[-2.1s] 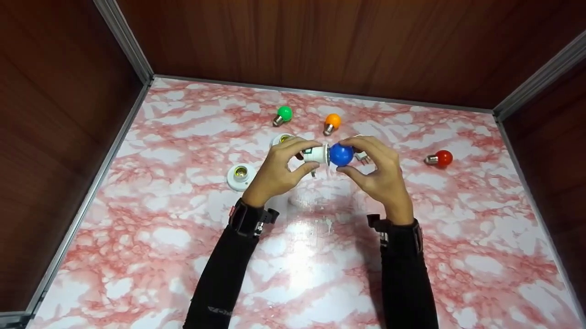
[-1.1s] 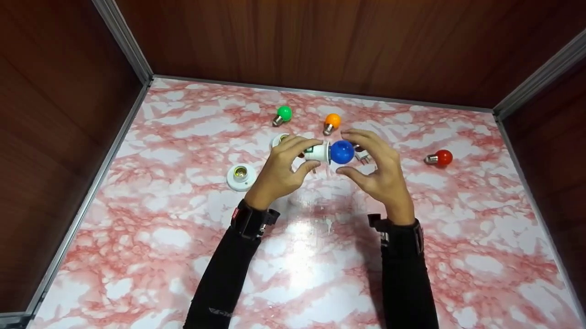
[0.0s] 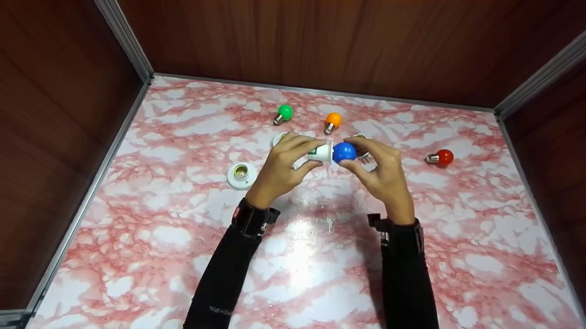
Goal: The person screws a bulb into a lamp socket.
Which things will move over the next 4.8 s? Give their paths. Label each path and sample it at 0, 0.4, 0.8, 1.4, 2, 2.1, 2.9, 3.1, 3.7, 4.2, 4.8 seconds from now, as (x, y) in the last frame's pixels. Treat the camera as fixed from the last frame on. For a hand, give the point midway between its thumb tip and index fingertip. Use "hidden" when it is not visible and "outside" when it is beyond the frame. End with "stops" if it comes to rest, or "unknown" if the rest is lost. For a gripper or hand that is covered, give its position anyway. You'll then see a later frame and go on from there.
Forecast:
white plug-in socket with switch: (320, 153) (317, 152) (318, 155) (320, 154) (320, 153) (320, 152) (320, 153) (322, 152) (320, 150) (320, 157) (323, 166)
left hand: (329, 151) (328, 150) (328, 151) (329, 153) (329, 151) (329, 150) (330, 150) (331, 150) (330, 149) (330, 154) (332, 165)

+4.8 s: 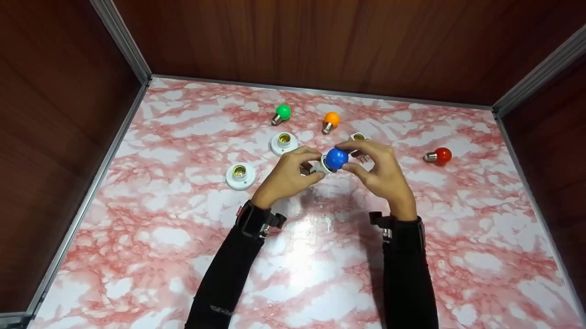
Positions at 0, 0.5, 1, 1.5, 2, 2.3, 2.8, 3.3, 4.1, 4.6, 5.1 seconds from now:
blue light bulb: (336, 159) (335, 155) (333, 154) (345, 166) (347, 170) (350, 173) (352, 172) (358, 173) stops
white plug-in socket with switch: (320, 165) (321, 164) (323, 163) (335, 173) (339, 179) (342, 181) (344, 181) (351, 181) stops
red light bulb: (440, 155) (440, 155) (440, 155) (441, 155) (442, 155) (439, 155) (441, 162) (443, 161) (444, 147) (437, 149) (426, 152)
round white lamp socket: (240, 175) (240, 175) (240, 175) (240, 175) (240, 175) (240, 175) (240, 175) (240, 175) (240, 175) (240, 175) (251, 168)
left hand: (330, 164) (330, 163) (333, 160) (343, 171) (347, 174) (349, 177) (351, 176) (358, 176) (352, 172) (283, 157) (253, 165)
right hand: (343, 154) (347, 151) (382, 140) (432, 138) (448, 145) (444, 148) (441, 156) (441, 154) (446, 141) (439, 143) (427, 145)

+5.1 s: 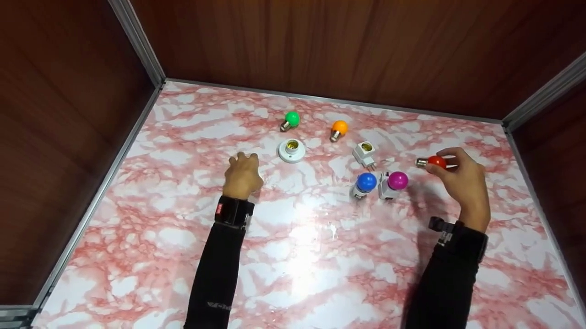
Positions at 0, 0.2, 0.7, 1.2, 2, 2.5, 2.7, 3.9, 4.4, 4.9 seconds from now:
red light bulb: (434, 164) (433, 163) (433, 162) (429, 159) (404, 152) (381, 149) (376, 150) (357, 157) stops
round white lamp socket: (258, 173) (263, 170) (272, 153) (293, 151) (303, 149) (314, 151) (318, 152) (329, 156) stops
left hand: (260, 170) (267, 166) (285, 144) (286, 147) (304, 136) (314, 141) (318, 142) (328, 144) (331, 148) (333, 150)
right hand: (435, 156) (435, 156) (434, 154) (431, 153) (407, 149) (385, 149) (380, 151) (362, 156) stops

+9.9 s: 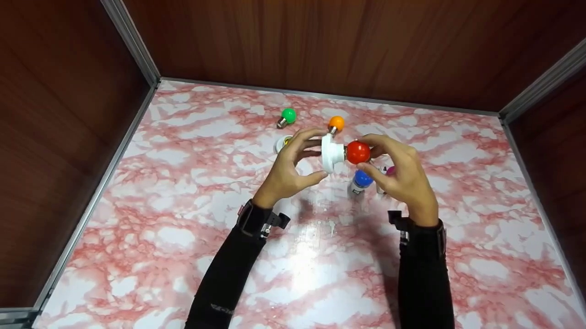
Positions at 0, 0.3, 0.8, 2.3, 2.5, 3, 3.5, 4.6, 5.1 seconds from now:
red light bulb: (357, 153) (353, 153) (356, 156) (354, 153) (354, 158) (355, 157) (358, 155) (349, 146) (336, 158)
round white lamp socket: (331, 154) (327, 153) (330, 157) (327, 155) (327, 160) (330, 158) (332, 157) (333, 162) (330, 174)
left hand: (331, 150) (326, 144) (327, 145) (326, 144) (327, 146) (329, 145) (332, 146) (334, 158) (328, 176)
right hand: (362, 150) (360, 152) (359, 155) (360, 151) (358, 155) (358, 156) (363, 153) (367, 141) (380, 139)

